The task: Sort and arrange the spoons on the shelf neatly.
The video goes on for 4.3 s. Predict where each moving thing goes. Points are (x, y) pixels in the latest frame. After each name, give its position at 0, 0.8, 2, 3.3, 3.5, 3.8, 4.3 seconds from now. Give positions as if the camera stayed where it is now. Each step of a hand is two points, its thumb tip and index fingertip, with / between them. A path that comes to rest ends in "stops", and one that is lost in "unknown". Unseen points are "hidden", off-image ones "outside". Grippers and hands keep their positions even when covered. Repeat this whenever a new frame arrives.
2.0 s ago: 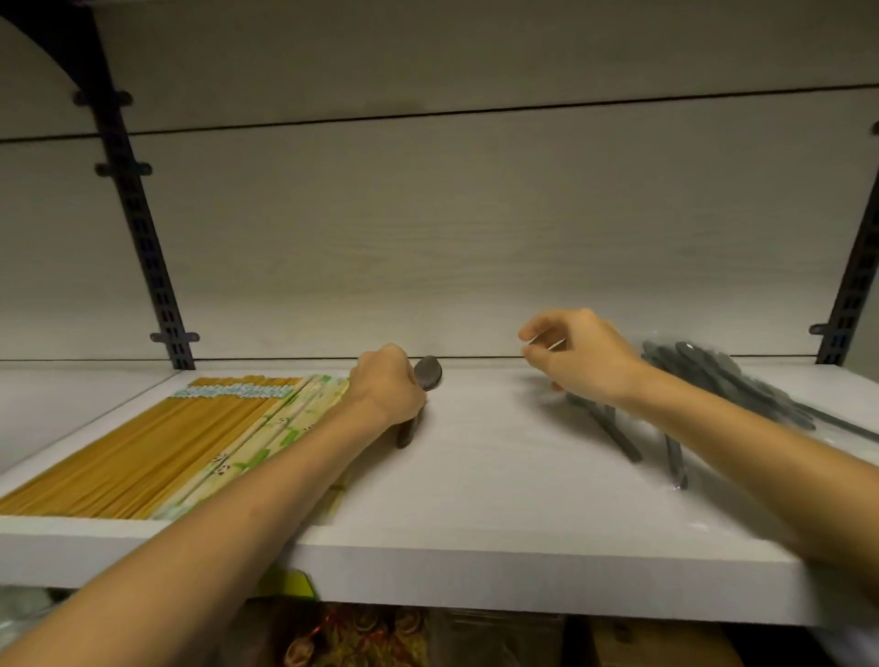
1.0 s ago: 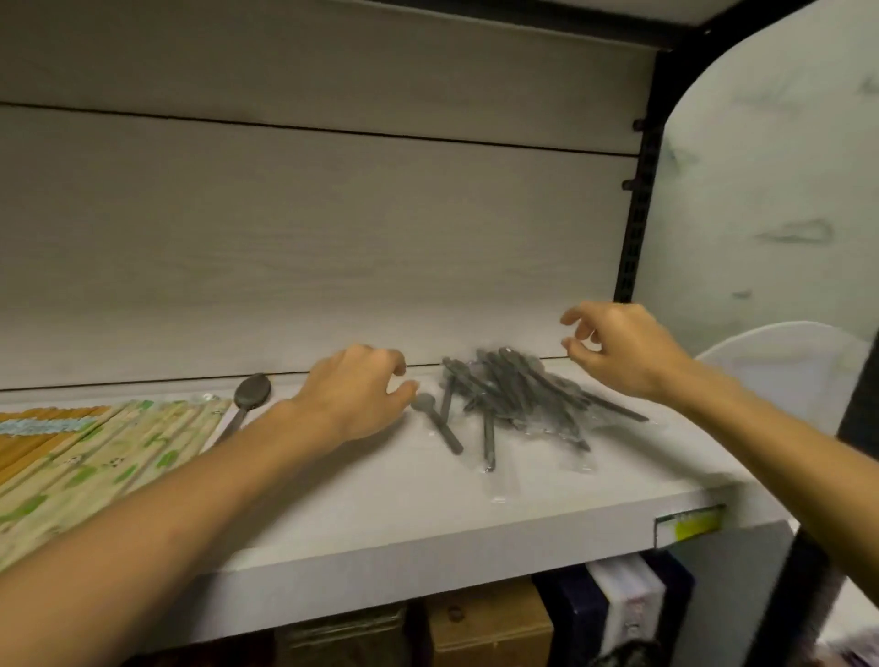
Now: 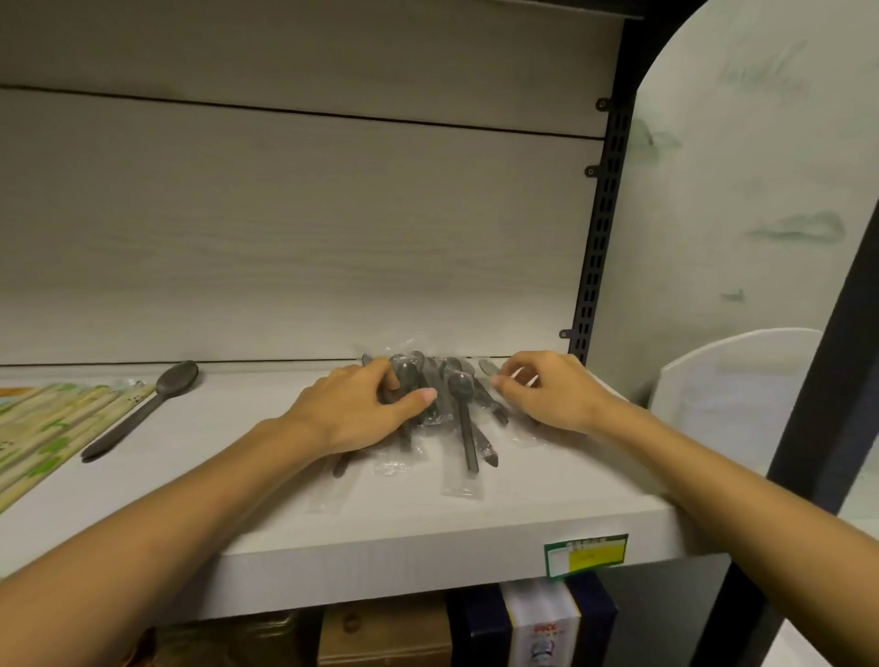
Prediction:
metal spoon: hidden hidden (456, 381) (487, 356) (485, 362) (491, 381) (491, 358)
metal spoon: hidden hidden hidden (443, 408) (444, 408) (444, 401) (437, 390)
pile of small wrapped gray spoons: (426, 406) (410, 394) (413, 394) (398, 394) (377, 395) stops
bunch of long wrapped spoons: (503, 392) (497, 409) (508, 412) (524, 405) stops
left hand: (433, 389)/(395, 393) (388, 393)/(378, 379) (434, 425)/(431, 417) (403, 381)/(389, 358) (445, 401)/(438, 405) (475, 420)/(453, 416) (425, 384)/(432, 391)
right hand: (490, 377)/(497, 384) (471, 376)/(476, 370) (466, 423)/(479, 422) (509, 359)/(509, 370) (496, 364)/(491, 363) (481, 393)/(503, 392) (507, 363)/(513, 383)

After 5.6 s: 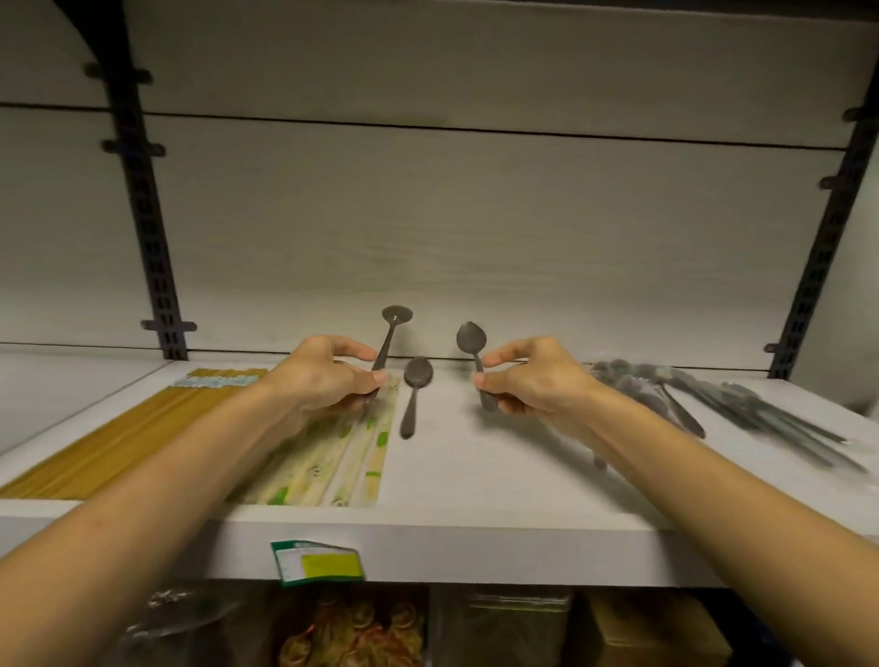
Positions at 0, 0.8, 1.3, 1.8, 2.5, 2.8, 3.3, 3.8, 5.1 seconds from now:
metal spoon: (479, 366) (415, 394) (419, 396) (410, 396) stops
metal spoon: (386, 348) (373, 362) (392, 363) (388, 372) (403, 381) (402, 382) (409, 390) (430, 407) (426, 420)
metal spoon: (676, 404) (676, 404) (676, 404) (676, 404) (676, 404) (676, 404) (676, 404) (678, 405) (629, 324)
left hand: (389, 374)/(379, 361) (365, 386)/(363, 379) (378, 381)/(382, 373) (372, 382)/(382, 371) (397, 368)/(391, 382) (391, 379)/(388, 391) (404, 391)/(398, 404) (434, 402)/(426, 398) (429, 362)/(426, 366)
right hand: (472, 380)/(484, 367) (419, 387)/(416, 404) (436, 399)/(426, 388) (444, 404)/(418, 387) (474, 370)/(462, 362) (488, 364)/(480, 357) (659, 353)/(653, 350) (684, 395)/(684, 398) (673, 334)/(675, 342)

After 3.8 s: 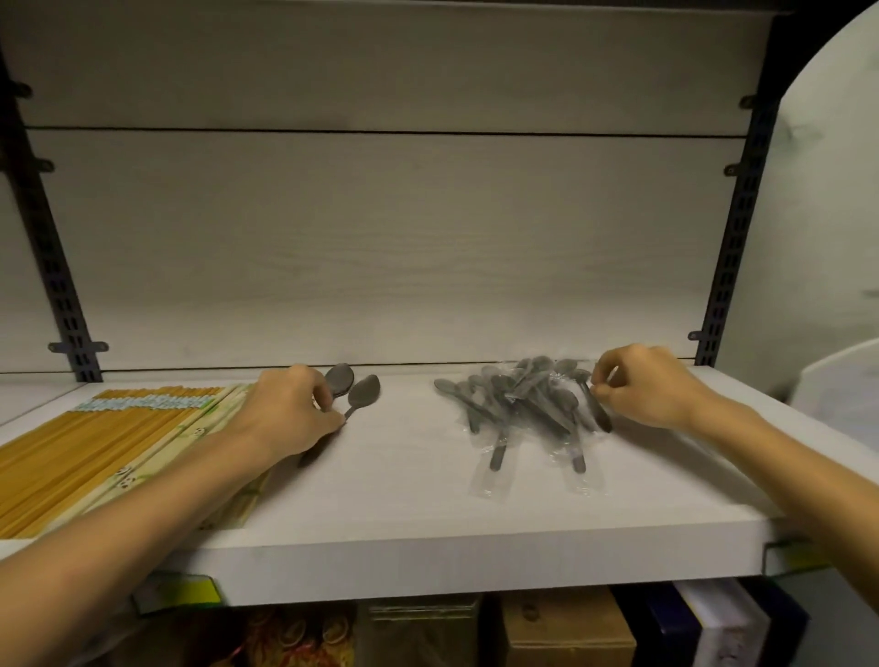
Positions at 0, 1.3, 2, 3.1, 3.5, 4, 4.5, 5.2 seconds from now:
metal spoon: (341, 417) (336, 430) (336, 430) (336, 430) (336, 430) (336, 430) (338, 424) (388, 416)
metal spoon: (592, 399) (528, 322) (349, 396) (315, 394) (324, 398) (319, 403) stops
left hand: (343, 411)/(330, 408) (336, 371)/(335, 375) (266, 384)/(269, 388) (307, 390)/(313, 400) (317, 394)/(330, 399) (313, 403)/(320, 412) (316, 403)/(321, 409) (302, 391)/(305, 392)
right hand: (595, 389)/(595, 392) (568, 329)/(569, 338) (342, 398)/(336, 393) (322, 408)/(325, 387) (312, 418)/(319, 405) (315, 416)/(317, 407) (337, 396)/(337, 395) (397, 423)/(403, 422)

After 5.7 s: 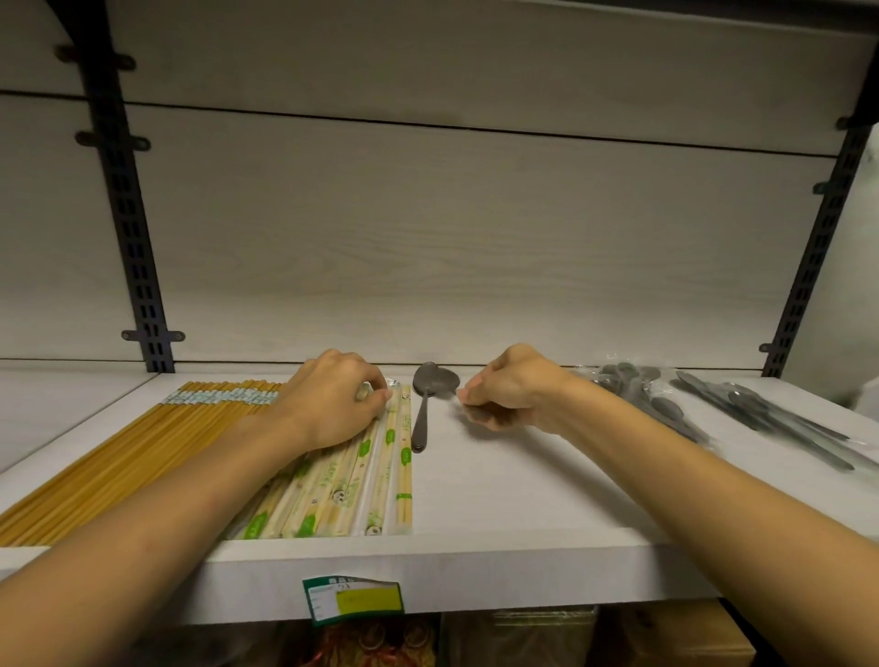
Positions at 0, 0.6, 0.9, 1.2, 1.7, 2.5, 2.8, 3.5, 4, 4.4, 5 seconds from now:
metal spoon: (470, 399) (429, 401) (436, 394) (424, 402) (423, 404) (430, 401) stops
pile of small wrapped gray spoons: (640, 396) (640, 396) (640, 396) (640, 396) (640, 396) (640, 396) (640, 396) (628, 406) (614, 409) (603, 407) (609, 411)
left hand: (392, 384)/(388, 385) (400, 399)/(402, 399) (403, 397)/(405, 397) (403, 400)/(406, 401) (398, 402)/(413, 404) (400, 401)/(423, 406) (424, 395)/(436, 392) (656, 432)/(643, 393) (632, 420)/(582, 408) (636, 437)/(571, 411) (613, 466)/(602, 430)
right hand: (461, 402)/(467, 401) (434, 405)/(434, 408) (440, 401)/(441, 391) (424, 407)/(429, 399) (428, 410)/(427, 412) (444, 409)/(434, 404) (502, 388)/(500, 370) (646, 416)/(619, 387) (643, 407)/(626, 389) (649, 430)/(621, 397) (672, 450)/(633, 405)

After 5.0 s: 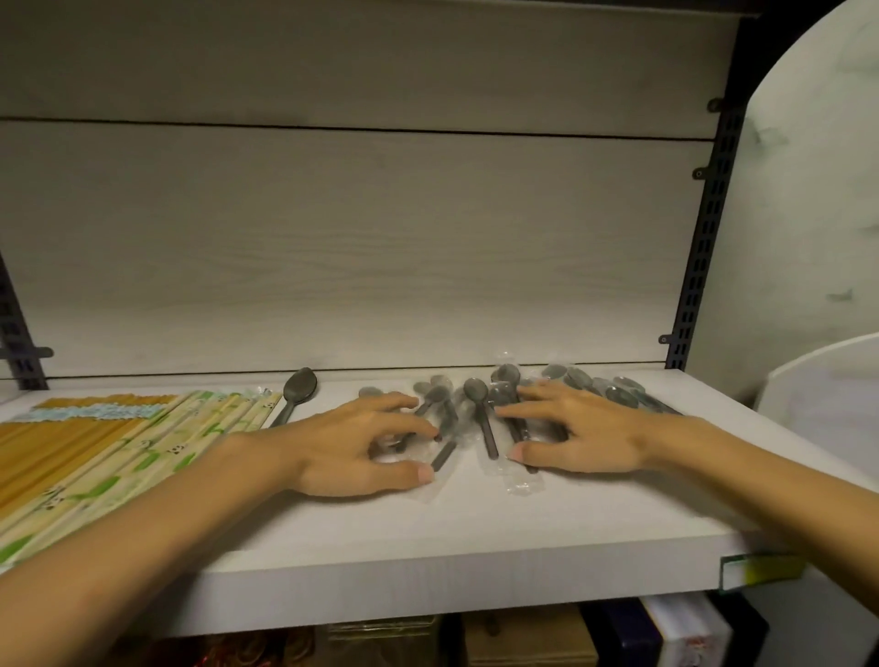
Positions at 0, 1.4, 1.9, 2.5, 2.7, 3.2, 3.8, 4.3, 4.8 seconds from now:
pile of small wrapped gray spoons: (467, 413) (462, 407) (439, 412) (426, 413) (412, 412) (398, 409) (393, 406) (401, 405) (392, 407)
left hand: (431, 472)/(444, 434) (463, 451)/(471, 413) (395, 394)/(406, 362) (355, 402)/(356, 381) (339, 383)/(338, 375) (392, 443)/(380, 424) (365, 449)/(384, 398) (379, 435)/(387, 410) (362, 415)/(356, 410)
right hand: (510, 452)/(490, 406) (474, 402)/(456, 382) (479, 396)/(445, 397) (463, 359)/(461, 359) (433, 368)/(426, 371) (397, 444)/(395, 415) (415, 460)/(408, 409) (419, 439)/(420, 414) (389, 446)/(383, 394)

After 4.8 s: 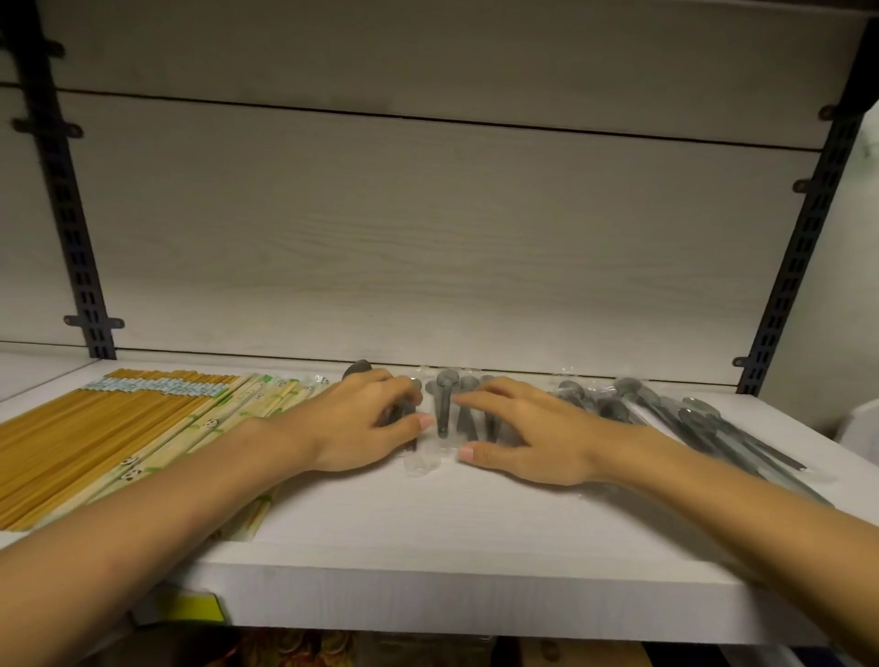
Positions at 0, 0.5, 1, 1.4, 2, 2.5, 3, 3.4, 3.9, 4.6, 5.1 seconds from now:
pile of small wrapped gray spoons: (460, 408) (468, 405) (477, 408) (477, 408) (465, 404) (461, 403) (494, 409) (530, 405) (527, 406) stops
left hand: (432, 415)/(422, 408) (415, 420)/(440, 411) (443, 398)/(449, 399) (465, 430)/(452, 432) (453, 443)/(463, 407) (437, 443)/(444, 423) (457, 438)/(462, 410) (576, 463)/(575, 424) (567, 430)/(577, 406) (614, 441)/(603, 415) (630, 452)/(619, 405)
right hand: (460, 449)/(449, 394) (463, 463)/(460, 423) (460, 456)/(453, 410) (476, 457)/(468, 412) (466, 459)/(442, 414) (463, 454)/(445, 414) (550, 435)/(537, 398) (591, 467)/(570, 420) (618, 423)/(598, 399) (685, 325)/(664, 329) (646, 364)/(633, 350)

